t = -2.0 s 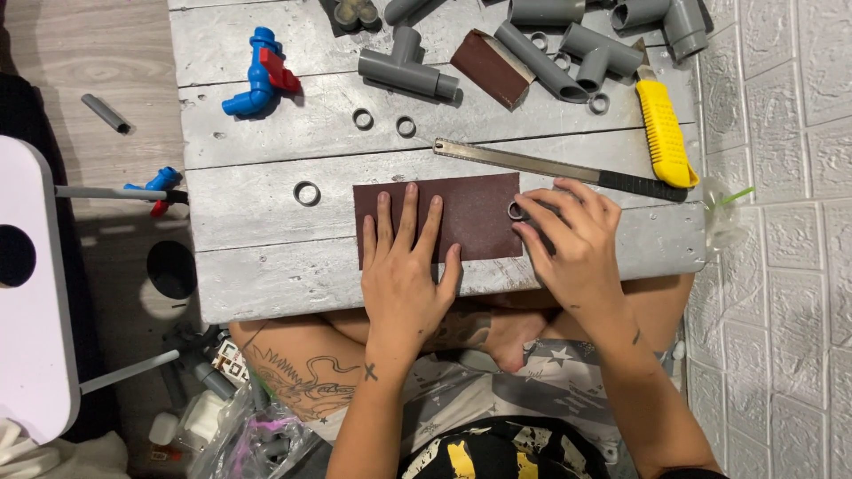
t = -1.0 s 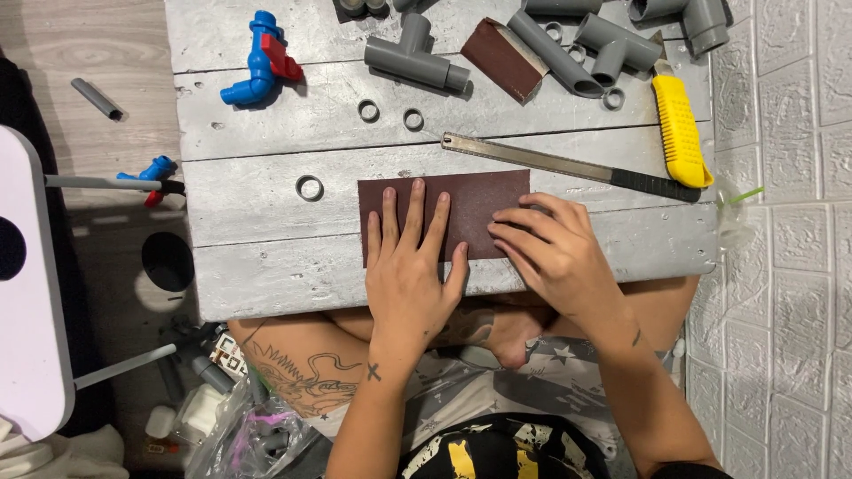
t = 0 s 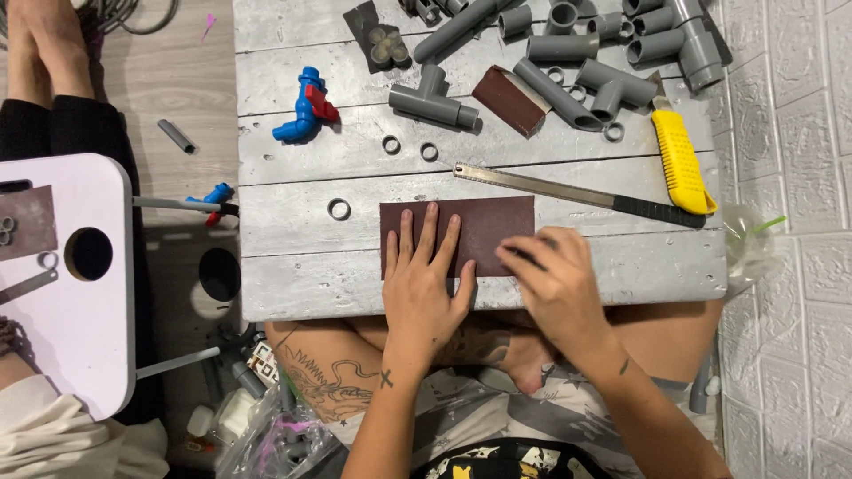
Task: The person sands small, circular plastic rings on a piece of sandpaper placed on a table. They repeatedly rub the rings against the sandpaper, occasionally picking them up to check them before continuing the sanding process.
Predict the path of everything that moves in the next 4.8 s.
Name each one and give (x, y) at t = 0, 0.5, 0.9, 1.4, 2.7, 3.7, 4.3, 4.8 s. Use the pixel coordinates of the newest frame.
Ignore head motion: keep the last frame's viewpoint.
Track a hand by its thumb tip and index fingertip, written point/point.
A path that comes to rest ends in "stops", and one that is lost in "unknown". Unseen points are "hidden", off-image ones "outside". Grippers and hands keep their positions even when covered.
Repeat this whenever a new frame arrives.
small gray plastic ring: (507, 253) (477, 239) (484, 236) (486, 221) (512, 234) (507, 247) (501, 227) (487, 238)
right hand: (516, 262)/(501, 255) (479, 243)/(474, 238) (484, 249)/(479, 238) (487, 224)/(481, 222) (516, 244)/(505, 242) (522, 258)/(503, 249) (512, 233)/(494, 230) (497, 248)/(483, 244)

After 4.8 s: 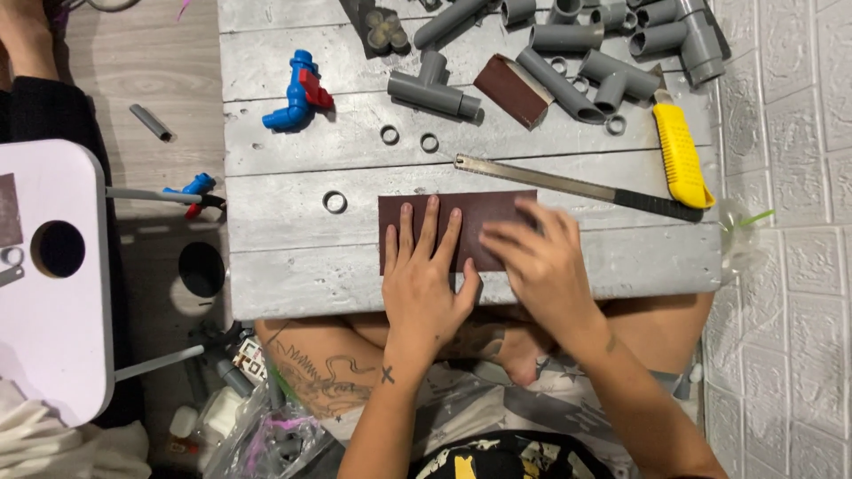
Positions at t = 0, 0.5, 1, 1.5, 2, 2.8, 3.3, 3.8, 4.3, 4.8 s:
small gray plastic ring: (487, 236) (511, 243) (494, 226) (511, 250) (485, 220) (512, 249) (492, 223) (502, 251) (501, 211) (480, 241)
right hand: (498, 245)/(483, 241) (525, 253)/(507, 249) (510, 236)/(490, 234) (524, 262)/(505, 257) (501, 231)/(478, 226) (530, 259)/(505, 254) (510, 231)/(486, 225) (517, 258)/(498, 254) (517, 225)/(496, 212) (493, 252)/(473, 245)

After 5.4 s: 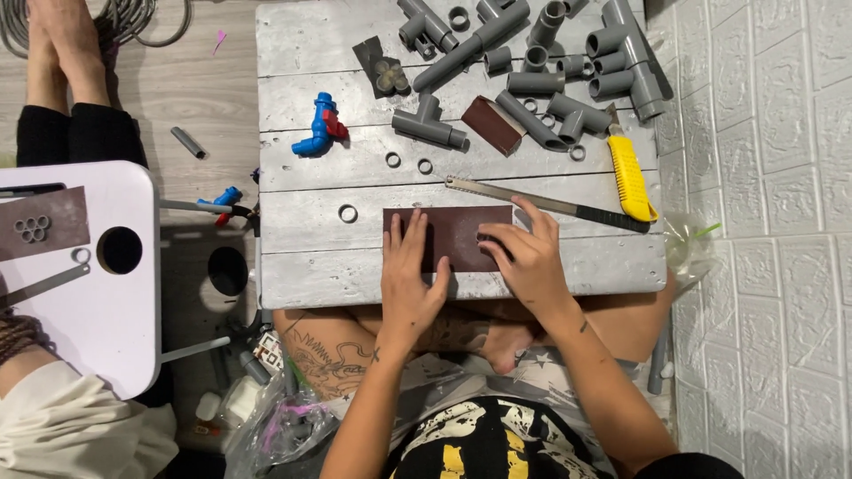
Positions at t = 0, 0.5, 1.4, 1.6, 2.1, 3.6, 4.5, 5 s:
small gray plastic ring: (483, 241) (471, 243) (455, 240) (464, 244) (469, 255) (483, 241) (482, 231) (481, 230)
left hand: (446, 258)/(425, 215) (466, 250)/(470, 230) (455, 246)/(453, 230) (463, 250)/(458, 232) (462, 262)/(467, 251) (447, 253)/(449, 240) (452, 254)/(450, 243) (452, 246)/(430, 197)
right hand: (481, 241)/(482, 233) (470, 252)/(475, 236) (458, 240)/(456, 222) (469, 248)/(471, 211) (474, 255)/(463, 244) (481, 242)/(477, 239) (482, 240)/(475, 226) (481, 246)/(478, 243)

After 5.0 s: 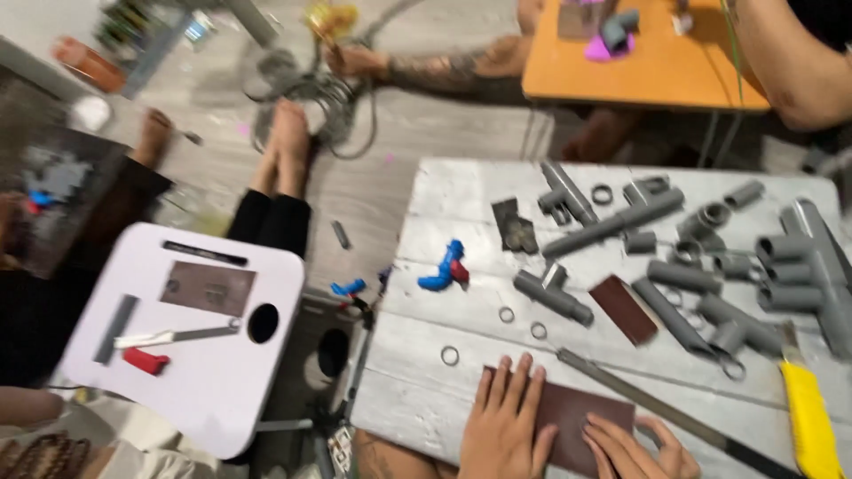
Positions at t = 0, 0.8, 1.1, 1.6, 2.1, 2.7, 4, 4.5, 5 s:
small gray plastic ring: (603, 438) (613, 455) (601, 443) stops
left hand: (556, 429)/(543, 367) (565, 463)/(542, 392) (566, 459)/(547, 396) (543, 419)/(539, 375) (523, 374)/(523, 335) (481, 359)/(491, 368) (381, 383)/(360, 367) (479, 434)/(476, 399) (532, 440)/(530, 400)
right hand: (591, 433)/(589, 427) (610, 457)/(619, 450) outside outside/(714, 475) (624, 462)/(672, 411) (730, 459)/(715, 446) outside outside outside

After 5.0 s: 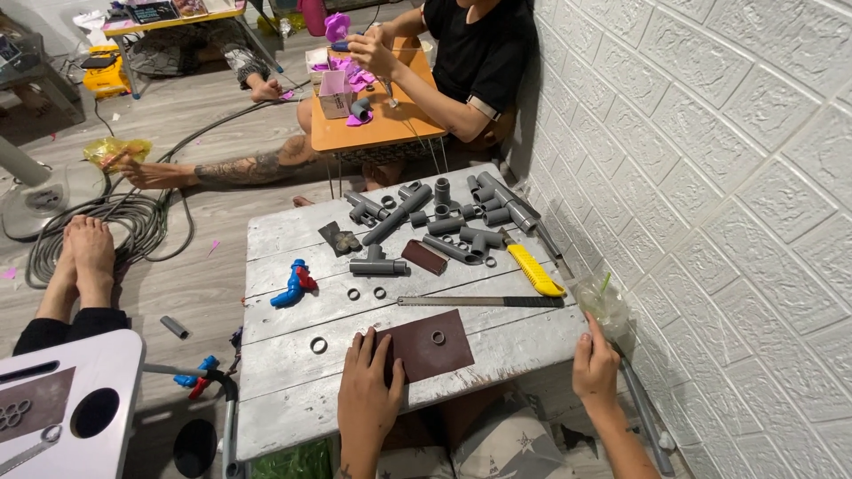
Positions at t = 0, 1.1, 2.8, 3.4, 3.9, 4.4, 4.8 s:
left hand: (398, 361)/(386, 336) (113, 234)/(139, 239) (101, 234)/(114, 229) (338, 477)/outside (358, 451)/(351, 460) (345, 444)/(345, 433) (314, 446)/(310, 453)
right hand: (586, 336)/(590, 312) (585, 343)/(588, 318) (592, 344)/(592, 319) (544, 409)/(534, 397) (496, 404)/(498, 389) (525, 362)/(528, 357) (522, 363)/(524, 360)

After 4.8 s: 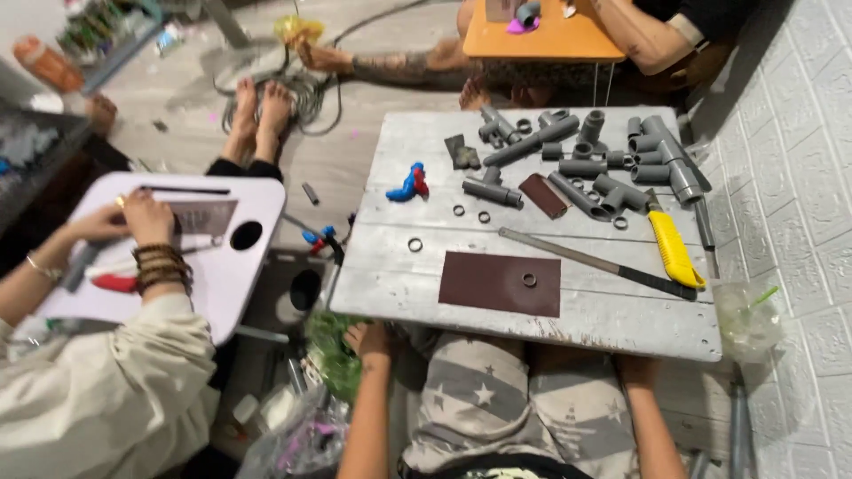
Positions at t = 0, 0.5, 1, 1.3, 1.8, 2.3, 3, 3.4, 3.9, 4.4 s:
small gray plastic ring: (530, 279) (530, 279) (530, 279) (530, 279) (514, 293) (527, 298) (547, 287) (547, 300) (533, 295) (529, 294)
left hand: (381, 323)/(377, 327) (388, 329)/(373, 334) (422, 420)/(419, 415) (469, 298)/(472, 281) (482, 285)/(479, 246) (484, 291)/(480, 252) (380, 277)/(346, 253) (326, 281)/(326, 260) (269, 246)/(273, 258) (483, 290)/(475, 253)
right hand: (604, 336)/(608, 333) (641, 428)/(646, 432) (631, 419)/(641, 431) (541, 289)/(529, 278) (516, 290)/(505, 283) (523, 298)/(520, 287) (542, 296)/(534, 284) (541, 307)/(534, 294) (526, 301)/(521, 284) (520, 292)/(513, 284)

